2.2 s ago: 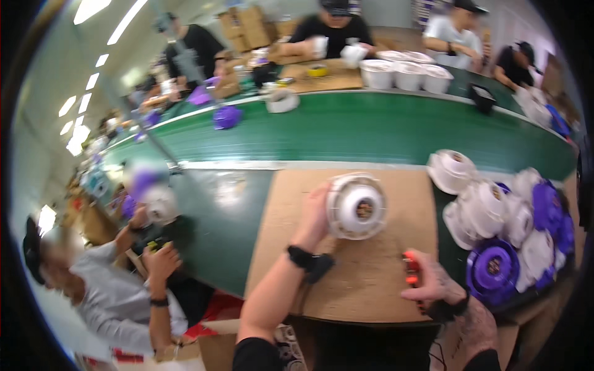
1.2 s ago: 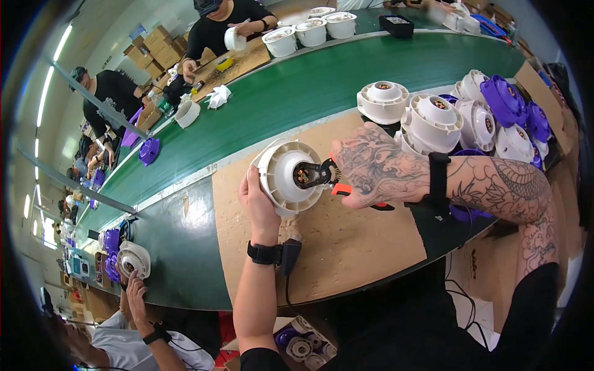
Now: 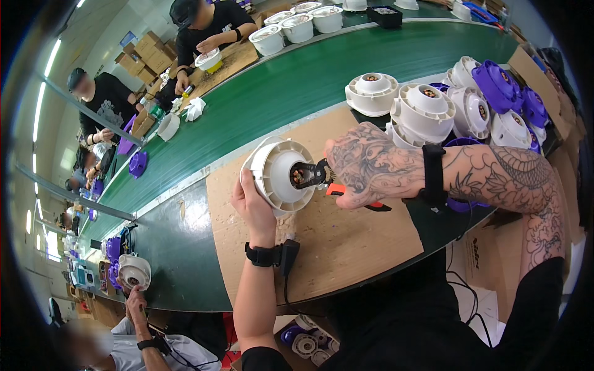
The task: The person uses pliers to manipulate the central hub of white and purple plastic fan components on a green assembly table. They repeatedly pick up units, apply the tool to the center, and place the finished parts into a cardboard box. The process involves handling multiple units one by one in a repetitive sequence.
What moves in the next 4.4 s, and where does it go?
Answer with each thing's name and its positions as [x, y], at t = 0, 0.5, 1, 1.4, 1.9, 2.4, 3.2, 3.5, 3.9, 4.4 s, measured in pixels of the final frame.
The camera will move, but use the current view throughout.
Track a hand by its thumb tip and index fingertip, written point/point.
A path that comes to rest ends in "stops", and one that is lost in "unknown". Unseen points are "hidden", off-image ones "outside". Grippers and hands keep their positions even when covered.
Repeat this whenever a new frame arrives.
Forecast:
white plastic fan housing: [282, 175] [288, 175] [271, 162] [293, 166] [290, 166] [289, 168] [291, 165] stops
orange-handled pliers: [324, 173] [340, 200] [325, 195] [341, 198] [335, 207] [334, 210] [339, 201] [341, 198] [335, 208] [338, 201]
small copper-wound motor stator: [298, 175] [312, 189] hidden hidden hidden hidden [308, 186] stops
left hand: [243, 171]/[259, 166] [251, 179]/[266, 176] [279, 187]/[245, 164] [303, 190]/[261, 161] [285, 188]/[252, 167] [280, 188]/[255, 169] [275, 184]/[256, 172] [278, 184]/[256, 172] [285, 180]/[253, 159] [284, 175]/[263, 158]
right hand: [349, 195]/[356, 175] [338, 211]/[361, 218] [330, 221]/[343, 216] [347, 227]/[356, 203] [338, 234]/[349, 223] [336, 236]/[349, 228] [336, 213]/[349, 225] [338, 209]/[350, 222] [332, 230]/[346, 231] [337, 216]/[349, 227]

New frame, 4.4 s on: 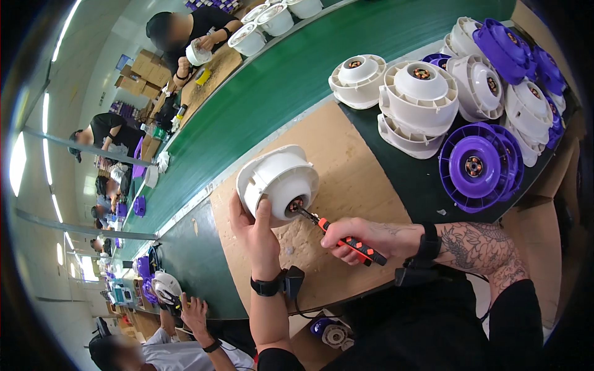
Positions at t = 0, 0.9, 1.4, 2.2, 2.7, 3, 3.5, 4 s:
left hand: [267, 199]/[246, 181] [267, 199]/[242, 185] [262, 199]/[245, 183] [262, 205]/[235, 190] [269, 206]/[234, 192] [273, 205]/[234, 191] [270, 204]/[233, 191] [263, 211]/[220, 192]
right hand: [320, 241]/[337, 247] [318, 244]/[342, 251] [315, 244]/[338, 251] [321, 226]/[334, 248] [325, 231]/[337, 248] [323, 249]/[341, 229] [324, 248]/[343, 229] [325, 257]/[344, 236]

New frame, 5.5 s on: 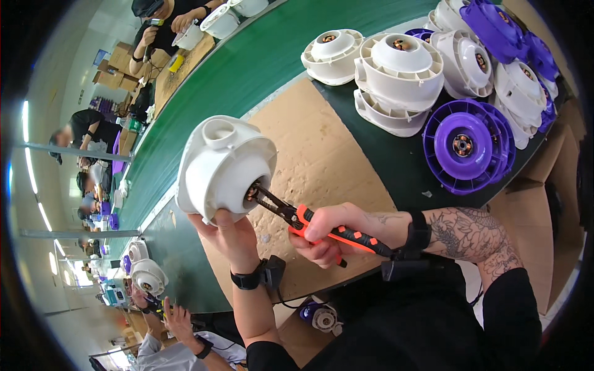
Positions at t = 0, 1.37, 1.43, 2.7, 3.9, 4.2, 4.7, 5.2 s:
white plastic fan housing: [226, 169] [236, 175] [239, 173] [233, 175] [237, 174] [241, 179] [242, 177] [241, 174]
orange-handled pliers: [293, 217] [291, 213] [293, 210] [297, 207] [300, 211] [300, 199] [326, 186] [366, 160]
small copper-wound motor stator: [253, 192] [261, 192] [263, 190] [262, 196] [252, 185] [244, 177] [248, 168] [247, 163]
left hand: [217, 211]/[188, 185] [220, 203]/[205, 189] [223, 201]/[206, 188] [234, 207]/[202, 185] [215, 191]/[200, 174] [213, 179]/[211, 168] [215, 172]/[218, 164] [216, 166]/[218, 157]
right hand: [300, 232]/[319, 245] [291, 224]/[311, 241] [291, 224]/[312, 240] [302, 245]/[322, 210] [304, 250]/[313, 229] [292, 229]/[305, 214] [340, 221]/[322, 189] [394, 215]/[368, 172]

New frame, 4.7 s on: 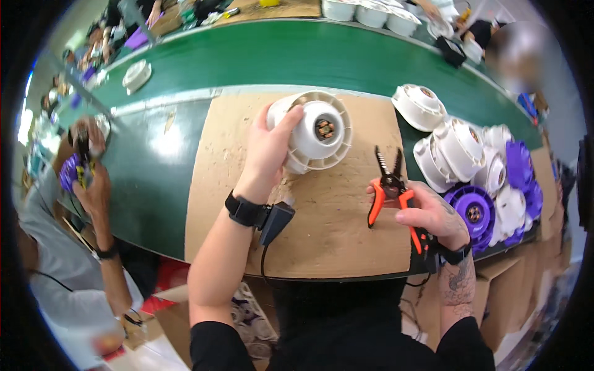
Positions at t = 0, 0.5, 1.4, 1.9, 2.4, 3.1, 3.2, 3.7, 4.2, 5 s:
white plastic fan housing: [311, 131] [315, 128] [313, 132] [324, 149] [319, 157] [322, 157] [321, 155] [323, 156] [324, 156] [318, 150]
orange-handled pliers: [392, 185] [425, 186] [393, 175] [367, 131] [348, 134] [346, 135] [345, 134] [346, 138] [345, 136] [344, 143]
small copper-wound motor stator: [324, 129] [334, 124] [331, 129] [332, 145] stops
left hand: [298, 107]/[292, 103] [307, 103]/[298, 98] [304, 106]/[297, 104] [312, 117]/[317, 120] [307, 123]/[315, 130] [310, 122]/[317, 132] [309, 122]/[317, 131] [314, 122]/[320, 130] [312, 123]/[303, 119] [304, 116]/[290, 104]
right hand: [393, 218]/[378, 187] [420, 235]/[416, 196] [377, 204]/[386, 188] [390, 108]/[381, 93] [367, 107]/[355, 94] [361, 108]/[351, 96] [361, 109]/[351, 97] [362, 110]/[348, 99] [363, 108]/[357, 98] [364, 120]/[362, 106]

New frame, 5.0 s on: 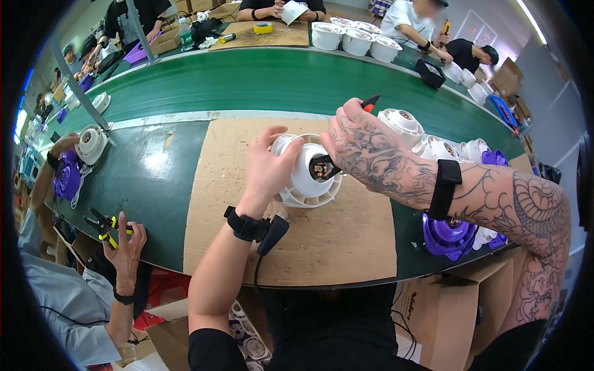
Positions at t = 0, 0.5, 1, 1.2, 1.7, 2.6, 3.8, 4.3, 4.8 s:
white plastic fan housing: [308, 171] [300, 171] [303, 172] [304, 169] [268, 128] [289, 149] [293, 130] [312, 140] [316, 140]
orange-handled pliers: [332, 163] [326, 164] [330, 165] [333, 166] [330, 161] [329, 147] [334, 170] [349, 194] [354, 203]
small copper-wound motor stator: [319, 170] [313, 170] [316, 171] [317, 171] [290, 134] [306, 149] hidden hidden [331, 176]
left hand: [297, 140]/[283, 129] [291, 141]/[275, 131] [295, 141]/[280, 131] [297, 140]/[283, 127] [259, 117]/[237, 102] [278, 123]/[262, 112] [301, 136]/[279, 102] [317, 160]/[299, 121] [306, 155]/[284, 120]
right hand: [350, 142]/[348, 131] [342, 141]/[340, 133] [347, 143]/[347, 135] [355, 153]/[353, 140] [352, 186]/[356, 161] [358, 158]/[353, 129] [335, 196]/[350, 189] [361, 219]/[349, 217] [377, 229]/[353, 232]

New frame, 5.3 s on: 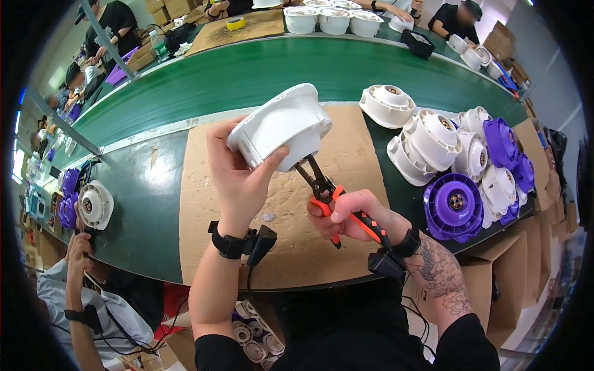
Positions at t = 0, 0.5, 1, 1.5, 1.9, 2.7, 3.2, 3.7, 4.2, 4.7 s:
white plastic fan housing: [280, 129] [290, 125] [291, 133] [282, 133] [295, 120] [258, 166] [285, 163] [259, 94] [231, 68] [223, 68]
orange-handled pliers: [324, 189] [335, 188] [335, 185] [321, 199] [337, 184] [341, 206] [344, 208] [342, 196] [346, 199] [366, 187]
small copper-wound motor stator: hidden hidden hidden hidden [283, 152] [294, 167] [254, 206] [250, 121] [250, 77] [249, 63]
brown cardboard sheet: [283, 198] [283, 198] [283, 198] [283, 198] [283, 198] [260, 221] [275, 213] [275, 213] [275, 213] [279, 198]
left hand: [285, 149]/[246, 121] [287, 153]/[250, 128] [297, 168]/[263, 128] [287, 148]/[243, 114] [302, 116]/[281, 87] [242, 124]/[229, 124] [267, 214]/[276, 203] [295, 114]/[285, 104] [271, 77]/[254, 64] [287, 276]/[307, 237]
right hand: [335, 220]/[324, 216] [360, 210]/[331, 219] [334, 214]/[340, 201] [318, 223]/[322, 222] [337, 200]/[341, 211] [340, 231]/[351, 231] [344, 233]/[347, 234] [338, 213]/[332, 217] [338, 220]/[344, 219] [358, 210]/[353, 206]

